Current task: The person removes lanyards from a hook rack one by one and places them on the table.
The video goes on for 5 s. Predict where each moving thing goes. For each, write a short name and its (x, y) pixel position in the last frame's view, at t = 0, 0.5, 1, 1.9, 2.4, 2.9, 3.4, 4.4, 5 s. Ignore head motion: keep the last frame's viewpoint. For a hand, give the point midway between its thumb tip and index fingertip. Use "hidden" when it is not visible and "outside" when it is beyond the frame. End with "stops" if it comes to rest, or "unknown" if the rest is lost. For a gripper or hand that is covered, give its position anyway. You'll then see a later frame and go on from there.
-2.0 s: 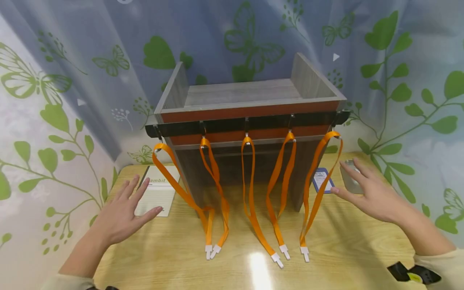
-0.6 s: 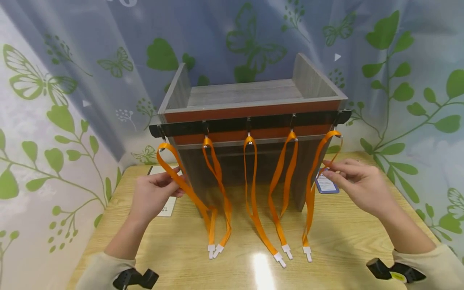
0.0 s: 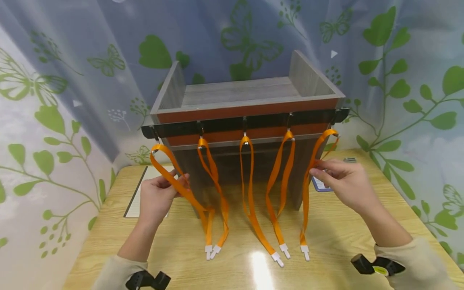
orange lanyard with white clip: (307, 184) (304, 180) (320, 167) (348, 183) (345, 203) (333, 213) (332, 221) stops
right hand: (308, 170) (302, 171) (324, 158) (369, 156) (362, 181) (353, 190) (345, 198) (344, 216) (344, 214)

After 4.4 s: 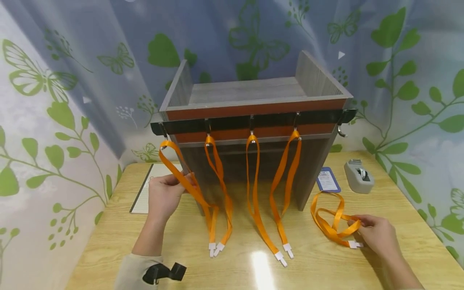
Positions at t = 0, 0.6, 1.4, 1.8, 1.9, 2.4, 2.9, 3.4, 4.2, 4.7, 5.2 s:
orange lanyard with white clip: (282, 189) (282, 189) (282, 189) (282, 189) (282, 189) (282, 189) (282, 189) (279, 188) (299, 176) (322, 172) (326, 187)
right hand: (348, 217) (348, 216) (341, 193) (328, 187) (324, 185) (307, 181) (289, 179) (278, 179) (300, 164) (324, 154) (329, 167)

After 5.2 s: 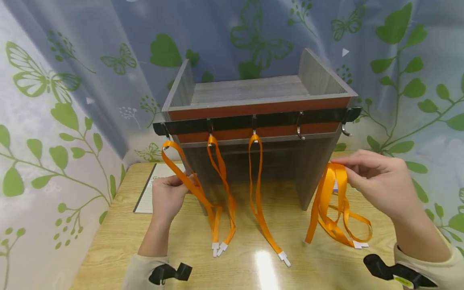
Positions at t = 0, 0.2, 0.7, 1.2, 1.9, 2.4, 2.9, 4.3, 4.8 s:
orange lanyard with white clip: (330, 187) (327, 194) (324, 201) (316, 210) (306, 218) (302, 222) (298, 221) (294, 220) (294, 220)
right hand: (333, 166) (331, 170) (328, 178) (319, 189) (305, 202) (302, 209) (300, 210) (292, 194) (272, 190)

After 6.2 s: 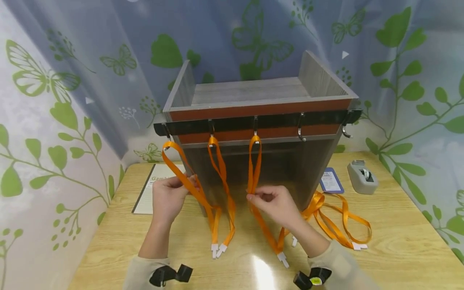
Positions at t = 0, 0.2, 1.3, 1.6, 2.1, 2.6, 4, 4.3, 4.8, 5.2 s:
orange lanyard with white clip: (252, 196) (252, 195) (266, 184) (268, 182) (271, 184) (266, 198) (259, 217) (260, 218) (257, 224) (257, 226)
right hand: (248, 196) (250, 195) (264, 163) (265, 159) (267, 163) (266, 178) (261, 201) (261, 204) (262, 209) (261, 212)

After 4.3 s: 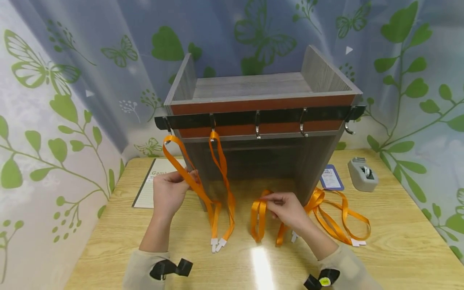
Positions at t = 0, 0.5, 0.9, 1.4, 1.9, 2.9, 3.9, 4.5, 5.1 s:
right hand: (261, 200) (262, 205) (261, 208) (260, 208) (259, 203) (267, 186) (298, 178) (321, 172) (317, 165)

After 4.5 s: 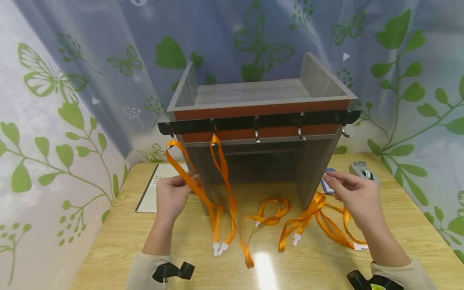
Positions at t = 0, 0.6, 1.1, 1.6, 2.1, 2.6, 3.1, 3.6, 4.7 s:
orange lanyard with white clip: (231, 194) (231, 194) (231, 194) (231, 194) (231, 194) (231, 194) (229, 191) (224, 188) (200, 194)
left hand: (200, 176) (196, 176) (185, 177) (199, 180) (213, 177) (224, 174) (232, 183) (227, 182) (214, 176)
right hand: (321, 175) (317, 168) stops

